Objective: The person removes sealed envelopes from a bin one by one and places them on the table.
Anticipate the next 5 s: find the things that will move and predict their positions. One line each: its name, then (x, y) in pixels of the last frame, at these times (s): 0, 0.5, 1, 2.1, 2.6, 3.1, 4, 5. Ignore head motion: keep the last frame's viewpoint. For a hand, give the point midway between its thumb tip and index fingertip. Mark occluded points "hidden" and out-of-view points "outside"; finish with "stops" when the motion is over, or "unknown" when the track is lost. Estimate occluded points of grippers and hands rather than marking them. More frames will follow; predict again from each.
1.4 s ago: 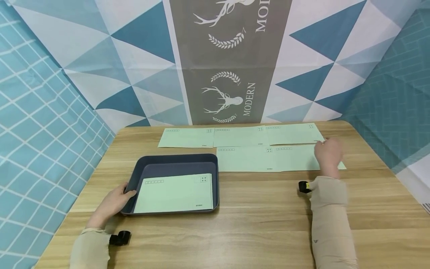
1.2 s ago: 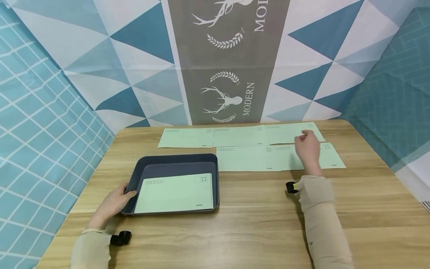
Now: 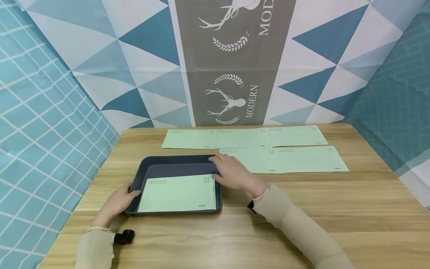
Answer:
light green envelope: (178, 194) (178, 194) (178, 194) (178, 193) (178, 192) (178, 191) (179, 185) (177, 183)
right hand: (207, 167) (199, 189) (202, 189) (203, 187) (204, 189) (205, 186) (205, 178) (211, 171)

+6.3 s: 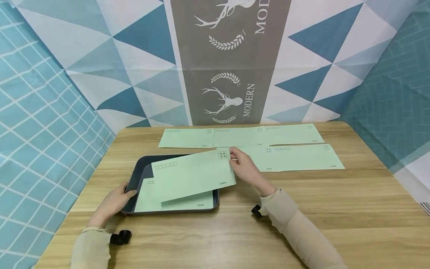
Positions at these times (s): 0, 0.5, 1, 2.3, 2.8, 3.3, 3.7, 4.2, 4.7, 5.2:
light green envelope: (194, 175) (211, 169) (221, 164) (236, 167) (248, 166) (260, 169) (255, 181) (254, 186) stops
right hand: (224, 156) (241, 157) (253, 156) (264, 154) (277, 153) (289, 157) (280, 165) (279, 178) stops

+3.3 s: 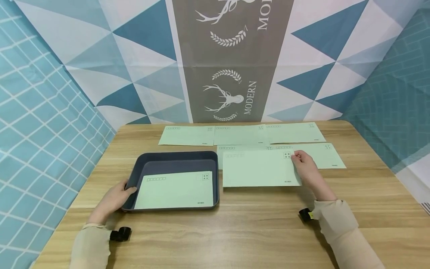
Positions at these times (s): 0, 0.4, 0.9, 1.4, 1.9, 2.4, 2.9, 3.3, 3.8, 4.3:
light green envelope: (261, 168) (255, 180) (254, 185) stops
right hand: (290, 156) (281, 164) (280, 177) stops

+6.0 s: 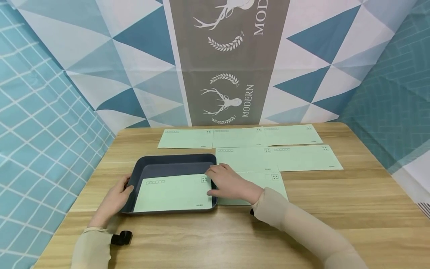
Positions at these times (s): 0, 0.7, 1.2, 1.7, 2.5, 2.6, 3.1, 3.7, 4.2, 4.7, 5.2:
light green envelope: (174, 193) (174, 192) (173, 192) (173, 192) (171, 192) (171, 193) (171, 193) (170, 194) (169, 194) (169, 190) (177, 184)
right hand: (202, 185) (202, 188) (200, 189) (200, 188) (197, 186) (197, 186) (198, 184) (201, 196) (195, 192) (202, 188) (210, 176)

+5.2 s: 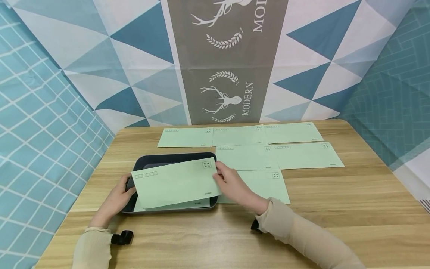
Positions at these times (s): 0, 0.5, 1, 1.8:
light green envelope: (177, 183) (195, 172) (204, 167) (244, 153)
right hand: (209, 175) (229, 166) (234, 156) (279, 145)

